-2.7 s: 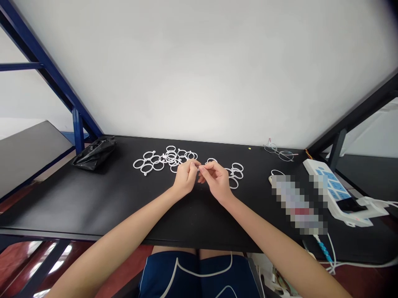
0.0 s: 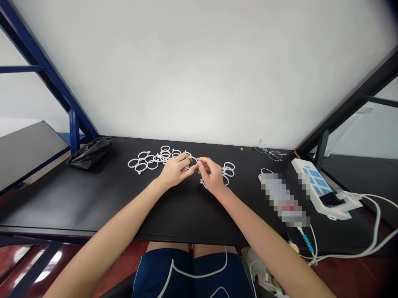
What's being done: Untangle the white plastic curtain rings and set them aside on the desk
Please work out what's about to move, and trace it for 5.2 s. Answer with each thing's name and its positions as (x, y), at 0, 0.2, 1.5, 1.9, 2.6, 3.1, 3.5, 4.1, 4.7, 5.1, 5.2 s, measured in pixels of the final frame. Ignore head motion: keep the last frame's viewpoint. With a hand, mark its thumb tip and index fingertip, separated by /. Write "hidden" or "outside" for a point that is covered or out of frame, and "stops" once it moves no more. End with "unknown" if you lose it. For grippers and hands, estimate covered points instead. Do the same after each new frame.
right hand: (199, 163)/(195, 161) (198, 164)/(196, 166) (196, 166)/(202, 176) stops

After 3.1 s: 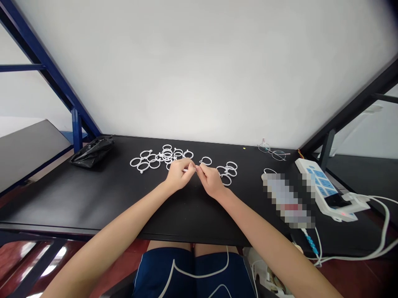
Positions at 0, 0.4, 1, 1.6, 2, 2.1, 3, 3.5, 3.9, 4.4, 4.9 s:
left hand: (192, 163)/(194, 173) (193, 163)/(193, 171) (194, 164)/(194, 171) (194, 163)/(194, 171) (194, 163)/(193, 170) (194, 163)/(193, 171) (197, 163)/(195, 164) (195, 165)/(193, 163) (195, 170)/(193, 169) stops
right hand: (197, 168)/(204, 177) (197, 167)/(204, 177) (198, 166)/(205, 177) (198, 166)/(205, 177) (197, 166)/(205, 176) (198, 166)/(205, 176) (200, 164)/(200, 170) (199, 168)/(196, 168) (200, 170)/(195, 170) (202, 172)/(194, 167) (200, 172)/(196, 162)

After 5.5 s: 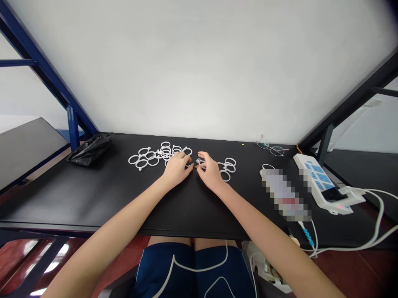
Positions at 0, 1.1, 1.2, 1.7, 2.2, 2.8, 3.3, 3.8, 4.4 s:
left hand: (192, 164)/(191, 163) (198, 166)/(197, 162) (199, 168)/(197, 162) (201, 169)/(200, 162) (202, 168)/(203, 157) (203, 169)/(207, 162) (202, 168)/(201, 161) (199, 165)/(199, 156) (200, 166)/(199, 156)
right hand: (201, 166)/(196, 153) (200, 160)/(199, 160) (200, 160)/(201, 161) (198, 160)/(201, 165) (199, 159)/(201, 159) (200, 159)/(204, 160) (200, 159)/(201, 160) stops

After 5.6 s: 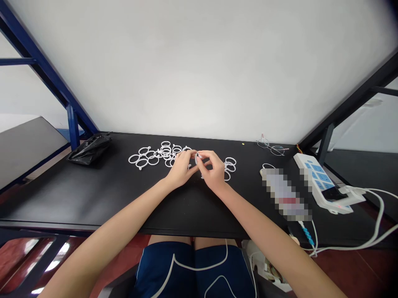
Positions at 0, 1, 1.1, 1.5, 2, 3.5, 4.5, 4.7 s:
left hand: (199, 164)/(198, 154) (200, 164)/(198, 154) (201, 163)/(199, 154) (200, 158)/(199, 153) (198, 159)/(200, 153) (197, 154)/(199, 157) (195, 158)/(196, 157) (195, 160)/(194, 157)
right hand: (200, 159)/(198, 156) (200, 159)/(198, 156) (200, 158)/(198, 155) (204, 155)/(201, 157) (205, 156)/(204, 162) (202, 157)/(202, 162) (197, 160)/(196, 165) (199, 158)/(198, 164)

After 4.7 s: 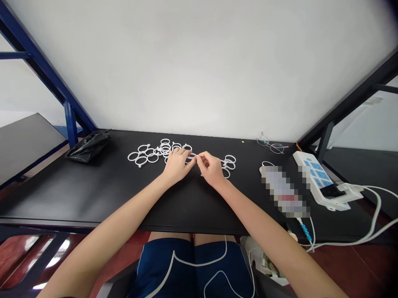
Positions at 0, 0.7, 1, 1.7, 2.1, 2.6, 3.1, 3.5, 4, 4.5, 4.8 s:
white plastic curtain ring: (191, 156) (190, 160) (190, 160) (188, 160) (188, 160) (186, 161) (185, 161) (186, 161) (188, 159) (193, 161) (197, 163)
left hand: (195, 157)/(194, 155) (194, 163)/(191, 158) (194, 163)/(191, 158) (191, 162)/(190, 156) (192, 162)/(189, 157) (190, 161)/(189, 158) (189, 160)/(188, 159) (189, 160)/(189, 158) (192, 157)/(197, 156) (199, 167)/(204, 156) (201, 166)/(204, 158)
right hand: (199, 156)/(198, 161) (199, 159)/(201, 165) (198, 161)/(200, 165) (198, 165)/(197, 165) (197, 165)/(197, 164) (199, 164)/(197, 164) (199, 163)/(197, 163) (199, 161)/(197, 162) (200, 158)/(199, 161) stops

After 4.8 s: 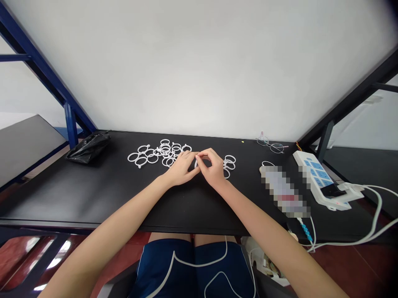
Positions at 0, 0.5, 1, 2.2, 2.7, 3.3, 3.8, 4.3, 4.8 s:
white plastic curtain ring: (197, 163) (197, 161) (198, 159) (197, 155) (196, 156) (195, 157) (193, 157) (190, 160) (189, 160)
bunch of white curtain rings: (226, 166) (226, 166) (226, 166) (226, 166) (226, 166) (226, 166) (226, 166) (225, 163) (215, 160)
left hand: (200, 166)/(203, 158) (200, 164)/(202, 161) (200, 161)/(203, 160) (198, 155)/(201, 155) (200, 156)/(202, 156) (202, 160)/(204, 157) (196, 161)/(194, 153) (195, 163)/(192, 158) (194, 163)/(191, 157)
right hand: (199, 157)/(198, 159) (200, 155)/(200, 157) (201, 154)/(203, 151) (204, 151)/(203, 157) (202, 152)/(201, 156) (201, 153)/(200, 156) (208, 154)/(204, 151) (210, 162)/(211, 154) (201, 164)/(199, 159)

